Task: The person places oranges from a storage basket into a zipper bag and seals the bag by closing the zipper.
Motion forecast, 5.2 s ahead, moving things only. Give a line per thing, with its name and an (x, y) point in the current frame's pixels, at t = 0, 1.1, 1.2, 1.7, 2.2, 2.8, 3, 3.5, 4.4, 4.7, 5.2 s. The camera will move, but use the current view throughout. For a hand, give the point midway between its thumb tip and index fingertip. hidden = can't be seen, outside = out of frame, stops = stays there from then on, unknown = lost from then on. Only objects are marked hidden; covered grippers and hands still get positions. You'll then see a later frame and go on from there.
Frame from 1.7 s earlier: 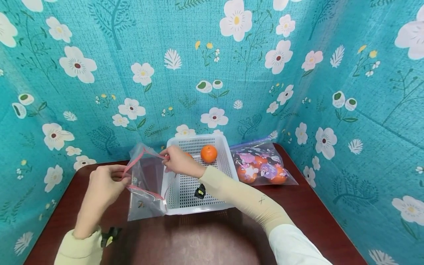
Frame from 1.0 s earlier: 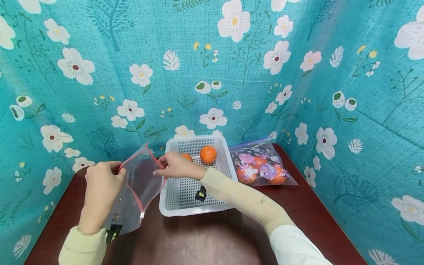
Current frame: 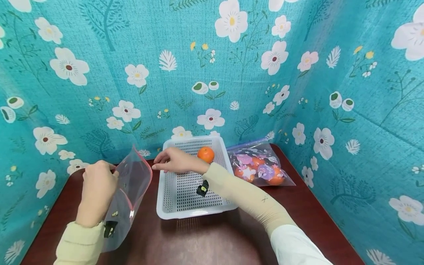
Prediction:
orange: (181, 163) (181, 163) (181, 163) (181, 167) (186, 169) (185, 164) (182, 161) (172, 149) (161, 150) (156, 151) (150, 156)
left hand: (118, 174) (119, 179) (119, 179) (122, 176) (124, 175) (127, 175) (127, 176) (130, 169) (134, 170) (135, 169) (138, 166)
right hand: (157, 168) (182, 160) (182, 161) (181, 166) (184, 168) (183, 162) (182, 159) (172, 146) (162, 147) (157, 147) (151, 152)

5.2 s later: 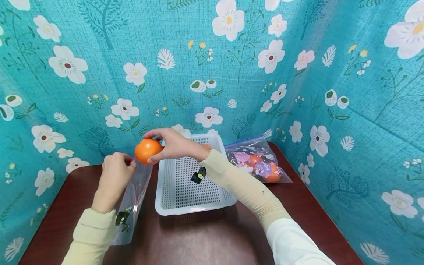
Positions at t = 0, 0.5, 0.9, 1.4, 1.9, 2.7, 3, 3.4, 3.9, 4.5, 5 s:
orange: (148, 152) (150, 156) (152, 159) (152, 163) (153, 163) (136, 193) (129, 200) stops
left hand: (137, 164) (135, 163) (134, 161) (132, 159) (132, 158) (131, 157) (129, 158) stops
right hand: (149, 150) (150, 156) (150, 159) (150, 163) (150, 165) (149, 164) (153, 160) (161, 154) (174, 146) (192, 155) (205, 156)

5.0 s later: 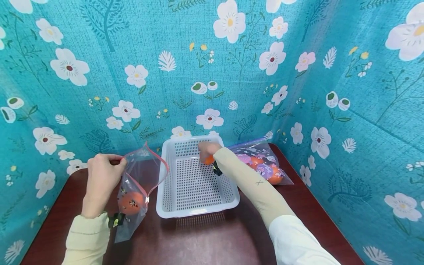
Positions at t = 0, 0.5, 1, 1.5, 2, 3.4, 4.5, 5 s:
orange: (207, 157) (207, 163) (204, 166) (197, 161) (187, 153) (155, 165) (150, 169) (149, 170)
right hand: (205, 158) (208, 162) (204, 165) (197, 159) (187, 152) (157, 163) (151, 168) (150, 171)

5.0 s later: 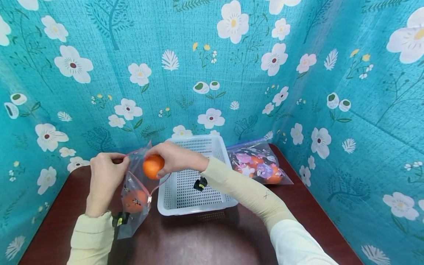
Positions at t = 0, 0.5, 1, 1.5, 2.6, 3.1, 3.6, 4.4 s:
clear Mickey zipper bag with red seal: (138, 191) (139, 191) (137, 191) (136, 192) (136, 189) (136, 186) (129, 181) (114, 176)
orange: (134, 201) (134, 203) (135, 206) (135, 206) (135, 206) (141, 205) (145, 197) (140, 190)
orange: (155, 166) (146, 183) (131, 188) (129, 190) (127, 191) (128, 193) (124, 195) (114, 196)
left hand: (130, 157) (130, 157) (126, 157) (124, 158) (132, 142) (123, 145) (99, 148) (60, 152)
right hand: (153, 168) (154, 166) (159, 181) (159, 193) (155, 188) (154, 184) (154, 167) (156, 146)

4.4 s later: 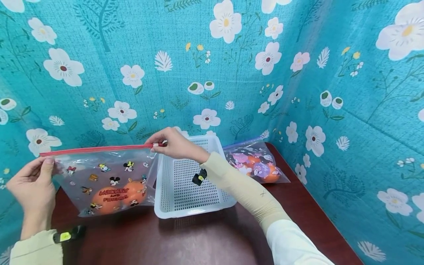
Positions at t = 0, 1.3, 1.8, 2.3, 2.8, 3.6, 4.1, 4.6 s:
clear Mickey zipper bag with red seal: (108, 180) (103, 188) (101, 190) (101, 192) stops
orange: (134, 194) (134, 199) (134, 201) (134, 202) (135, 204) (135, 206) stops
orange: (108, 200) (109, 206) (109, 208) (108, 211) (109, 211) (109, 211) (109, 212) (113, 212)
left hand: (51, 157) (47, 171) (36, 167) (113, 159) (132, 166) (132, 170) (132, 169) (126, 170)
right hand: (150, 148) (144, 157) (144, 161) (139, 164) (136, 166) (137, 169) stops

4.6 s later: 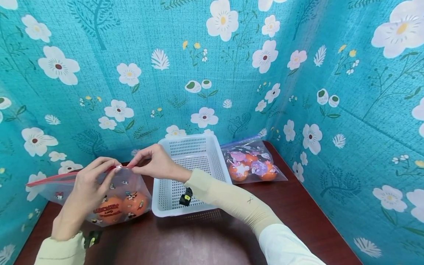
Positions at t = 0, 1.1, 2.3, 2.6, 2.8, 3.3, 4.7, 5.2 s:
orange: (135, 205) (136, 204) (136, 204) (136, 204) (136, 204) (136, 204) (138, 203) (128, 210)
orange: (110, 211) (111, 210) (111, 211) (110, 211) (110, 211) (111, 211) (112, 211) (98, 218)
left hand: (123, 169) (98, 175) (79, 181) (76, 182) (72, 181) (59, 184) (45, 189) (26, 185)
right hand: (133, 169) (137, 168) (138, 170) (138, 170) (139, 169) (140, 169) (146, 165) (139, 162)

